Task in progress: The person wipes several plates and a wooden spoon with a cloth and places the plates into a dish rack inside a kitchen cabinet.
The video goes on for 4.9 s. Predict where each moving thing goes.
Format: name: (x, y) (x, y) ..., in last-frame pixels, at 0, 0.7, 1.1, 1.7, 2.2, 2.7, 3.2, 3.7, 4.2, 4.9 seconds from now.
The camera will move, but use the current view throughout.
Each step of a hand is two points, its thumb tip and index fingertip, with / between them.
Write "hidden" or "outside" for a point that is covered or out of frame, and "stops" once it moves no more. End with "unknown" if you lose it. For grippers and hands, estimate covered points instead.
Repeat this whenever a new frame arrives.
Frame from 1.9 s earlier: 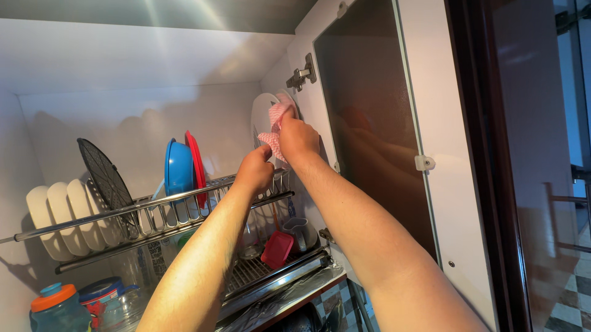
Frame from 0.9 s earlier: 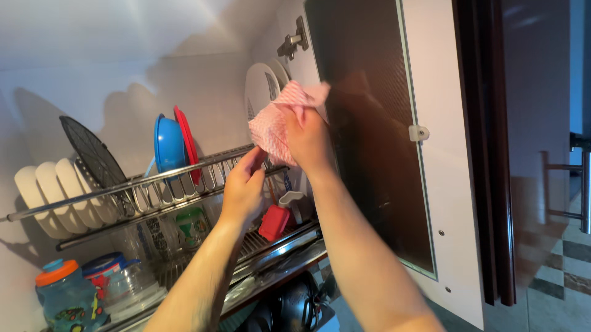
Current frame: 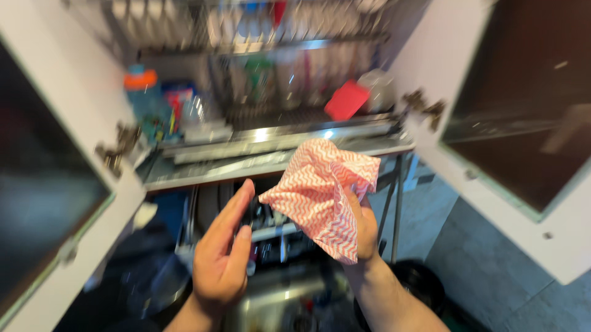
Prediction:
pink and white zigzag cloth: (320, 194) (284, 251) (272, 283) (257, 293) (256, 292) (254, 281) (256, 273) (268, 269) (270, 268) (278, 294)
squarish white plate with black stripes: hidden (186, 214) (186, 214) (186, 214) (181, 208) (164, 223) (138, 275) (190, 295) (236, 278) (257, 254)
left hand: (248, 229)/(251, 193) (228, 289)/(229, 255) (216, 303)/(221, 279) (202, 208)/(184, 203) (195, 214)/(180, 206) (181, 243)/(174, 224) (138, 324)/(131, 303) (167, 314)/(176, 305) (205, 286)/(221, 287) (222, 254)/(247, 262)
right hand: (344, 187)/(339, 171) (302, 245)/(289, 232) (287, 272)/(272, 270) (274, 279)/(260, 283) (272, 278)/(258, 282) (271, 268)/(257, 273) (272, 264)/(259, 268) (261, 293)/(254, 277) (252, 297)/(257, 261) outside/(261, 306)

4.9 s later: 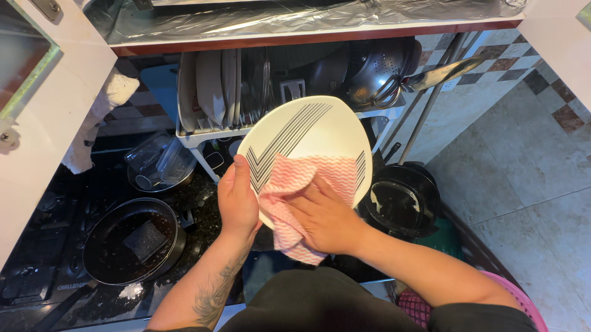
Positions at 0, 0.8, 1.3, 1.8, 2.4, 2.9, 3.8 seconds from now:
pink and white zigzag cloth: (297, 192) (309, 134) (289, 192) (327, 116) (277, 170) (320, 142) (357, 142)
squarish white plate with black stripes: (305, 161) (292, 177) (292, 168) (284, 179) (292, 205) (289, 190) (268, 153)
left hand: (237, 147)/(267, 158) (230, 154)/(259, 166) (226, 145)/(254, 158) (241, 153)/(247, 167) (270, 181)/(268, 180) (259, 166)/(259, 170) (221, 154)/(222, 161)
right hand: (290, 228)/(279, 202) (288, 169)/(296, 131) (289, 230)/(273, 204) (310, 155)/(303, 124) (272, 164)/(275, 154) (314, 140)/(310, 130) (347, 141)/(339, 128)

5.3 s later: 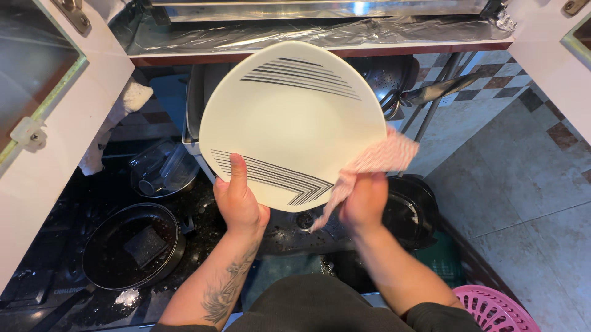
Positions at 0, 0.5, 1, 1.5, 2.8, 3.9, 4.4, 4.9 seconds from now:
pink and white zigzag cloth: (371, 164) (377, 233) (372, 241) (362, 235) (494, 213) outside hidden hidden
squarish white plate with black stripes: (292, 126) (321, 146) (327, 156) (328, 152) (408, 174) hidden hidden hidden
left hand: (233, 153)/(236, 146) (260, 153)/(264, 153) (262, 150)/(263, 146) (268, 144)/(267, 143) (352, 132)/(336, 100) outside unknown
right hand: (358, 160)/(354, 143) (349, 180)/(340, 158) (366, 183)/(345, 166) (397, 182)/(351, 165) (465, 184)/(459, 176) unknown

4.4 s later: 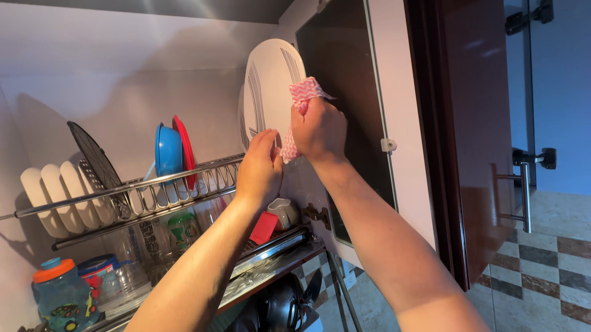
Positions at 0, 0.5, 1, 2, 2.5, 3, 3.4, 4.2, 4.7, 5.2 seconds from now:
pink and white zigzag cloth: (301, 106) (284, 82) (265, 86) (255, 97) (259, 101) (262, 104) (281, 147) outside outside outside
squarish white plate with black stripes: (275, 97) (265, 84) (253, 97) (250, 116) (254, 119) (253, 118) (253, 118) hidden hidden hidden
left hand: (279, 152)/(277, 133) (255, 139)/(259, 116) (249, 138)/(257, 116) (250, 150)/(256, 132) (256, 151)/(261, 134) (253, 153)/(259, 135) (245, 183)/(251, 155) outside outside outside
right hand: (300, 107)/(308, 120) (283, 86)/(289, 99) (266, 94)/(271, 100) (265, 105)/(264, 108) (271, 109)/(269, 114) (266, 105)/(269, 109) (279, 137)/(285, 140) outside outside outside

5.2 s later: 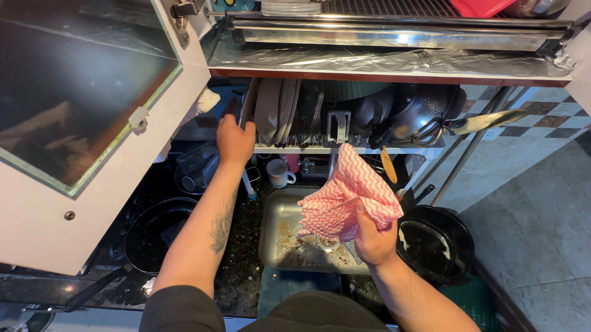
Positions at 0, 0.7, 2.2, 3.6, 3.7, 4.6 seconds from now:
pink and white zigzag cloth: (349, 196) (344, 195) (343, 216) (348, 225) (360, 220) (336, 239)
round white plate with square spirals: (248, 106) (237, 117) (318, 193) (322, 156) (327, 151) (345, 150)
left hand: (247, 124)/(240, 123) (230, 140)/(225, 125) (259, 185)/(282, 184) (280, 177)/(272, 167) (283, 178)/(275, 162) (280, 159)/(286, 154)
right hand: (361, 204)/(358, 188) (359, 199)/(357, 181) (334, 252)/(319, 217) (359, 199)/(353, 186) (371, 194)/(368, 183) (360, 218)/(358, 204)

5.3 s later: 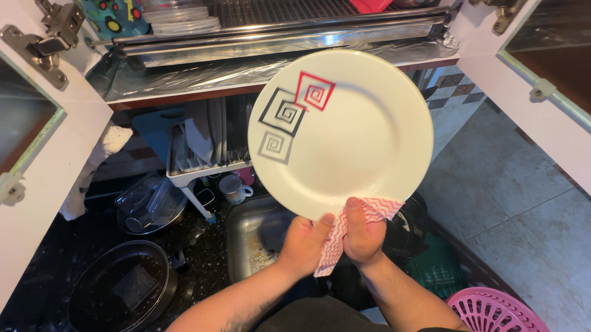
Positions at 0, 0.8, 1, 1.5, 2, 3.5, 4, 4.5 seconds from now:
pink and white zigzag cloth: (349, 226) (515, 63) outside outside outside outside outside outside
round white plate with square spirals: (340, 136) outside outside hidden hidden outside outside outside
left hand: (329, 212)/(336, 196) (379, 172)/(380, 124) (415, 116)/(410, 40) outside outside outside outside outside
right hand: (352, 201)/(345, 213) (558, 16)/outside outside unknown

